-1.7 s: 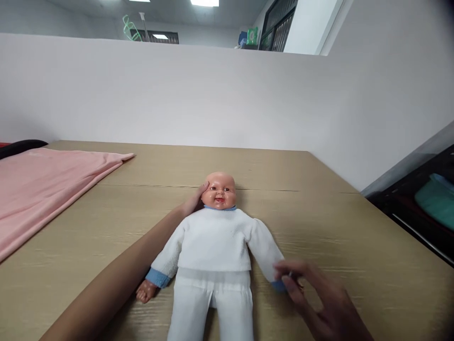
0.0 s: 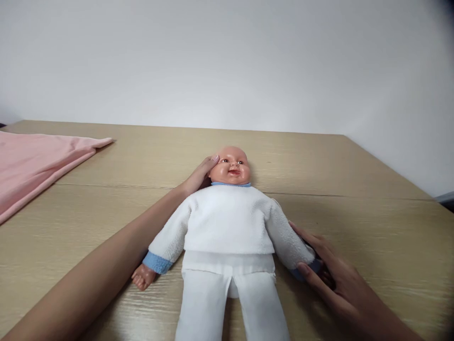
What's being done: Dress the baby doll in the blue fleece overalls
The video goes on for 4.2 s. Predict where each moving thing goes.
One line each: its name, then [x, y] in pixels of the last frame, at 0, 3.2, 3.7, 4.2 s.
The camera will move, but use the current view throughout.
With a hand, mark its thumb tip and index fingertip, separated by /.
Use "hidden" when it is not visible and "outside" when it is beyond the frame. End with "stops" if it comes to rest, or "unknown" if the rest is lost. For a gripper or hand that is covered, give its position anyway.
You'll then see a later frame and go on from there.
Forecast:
baby doll in white outfit: [229, 246] [228, 281] stops

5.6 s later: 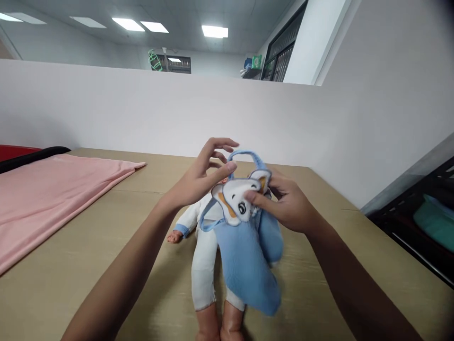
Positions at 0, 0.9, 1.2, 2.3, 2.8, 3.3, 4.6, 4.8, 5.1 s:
blue fleece overalls: [245, 232] [231, 232] [228, 228] [231, 207] [235, 199] [228, 208] [209, 338] [207, 327] [210, 298]
left hand: [233, 164]/[235, 153] [229, 211]/[231, 213] [222, 222]/[229, 202] [210, 207]/[218, 203] [224, 180]/[230, 185] [225, 180]/[222, 187] [190, 328]/[196, 295] [189, 312]/[191, 285] [187, 295]/[186, 258]
right hand: [243, 192]/[246, 195] [244, 226]/[236, 198] [241, 237]/[227, 212] [230, 179]/[221, 173] [255, 210]/[225, 184] [236, 187]/[221, 184] [221, 332]/[214, 305] [221, 317]/[212, 294] [213, 294]/[212, 278]

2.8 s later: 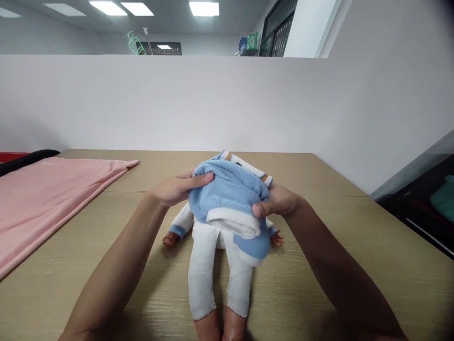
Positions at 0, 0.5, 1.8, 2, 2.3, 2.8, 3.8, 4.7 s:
blue fleece overalls: [230, 199] [222, 210] outside [207, 338] [209, 309] [212, 284] [225, 284] [236, 281]
left hand: [215, 177]/[225, 182] [216, 178]/[215, 185] [189, 340]/[195, 303] [187, 324]/[187, 293] [184, 305]/[181, 265] [183, 291]/[184, 273] [214, 249]/[218, 217] [214, 295]/[225, 278]
right hand: [254, 214]/[219, 181] [229, 186]/[213, 182] outside/[215, 312] [222, 325]/[212, 300] [212, 303]/[209, 287] [209, 298]/[205, 276] [242, 251]/[231, 244] [246, 252]/[232, 248]

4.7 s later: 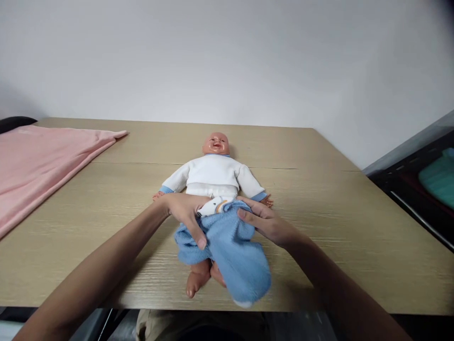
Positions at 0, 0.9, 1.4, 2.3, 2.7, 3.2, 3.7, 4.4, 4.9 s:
blue fleece overalls: [226, 239] [218, 228] [218, 225] [231, 260] [231, 261] [223, 251] [222, 240] [219, 234] [218, 228]
left hand: [204, 250]/[215, 237] [213, 222]/[227, 216] [224, 226]/[223, 223] [226, 253]/[244, 228] [232, 258]/[250, 218] [220, 253]/[248, 224] [223, 252]/[232, 235] [233, 235]/[229, 226] [194, 230]/[194, 219]
right hand: [237, 214]/[223, 212] [236, 262]/[234, 263] [235, 219]/[234, 207] [249, 275]/[245, 261] [244, 274]/[241, 265] [237, 263]/[245, 252] [245, 250]/[250, 234] [248, 221]/[247, 217] [239, 200]/[239, 205]

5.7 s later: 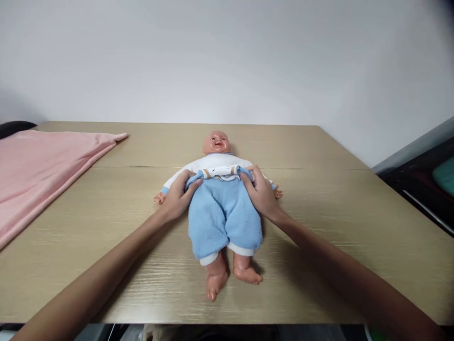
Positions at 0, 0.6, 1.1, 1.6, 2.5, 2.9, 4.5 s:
baby doll in white outfit: [221, 192] [221, 187] [222, 186] [221, 191] [212, 184] [207, 180] [219, 187]
left hand: [201, 180]/[197, 184] [193, 202]/[197, 195] [197, 193]/[198, 186] [194, 180]/[193, 189] [187, 166]/[187, 173] [188, 171]/[190, 174] [200, 160]/[196, 165]
right hand: [241, 173]/[242, 175] [248, 197]/[247, 194] [249, 183]/[242, 184] [255, 187]/[252, 191] [214, 152]/[212, 155] [184, 175]/[182, 176] [201, 160]/[206, 165]

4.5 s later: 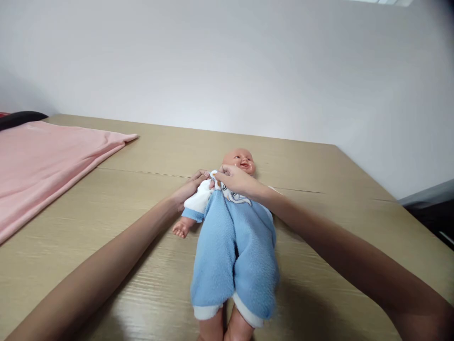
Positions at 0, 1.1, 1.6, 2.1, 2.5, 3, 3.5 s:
blue fleece overalls: [236, 242] [240, 241] [242, 241] [240, 244] [238, 250] [242, 249] [243, 249]
left hand: [213, 175]/[208, 179] [221, 174]/[218, 178] [217, 178]/[214, 178] [253, 181]/[251, 179] [271, 196]/[267, 193] [276, 205]/[275, 203] [277, 208]/[276, 205]
right hand: [214, 174]/[219, 181] [221, 177]/[226, 182] [240, 184]/[247, 191] [288, 216]/[286, 200] [297, 222]/[298, 203] [263, 201]/[276, 187] [268, 208]/[267, 194]

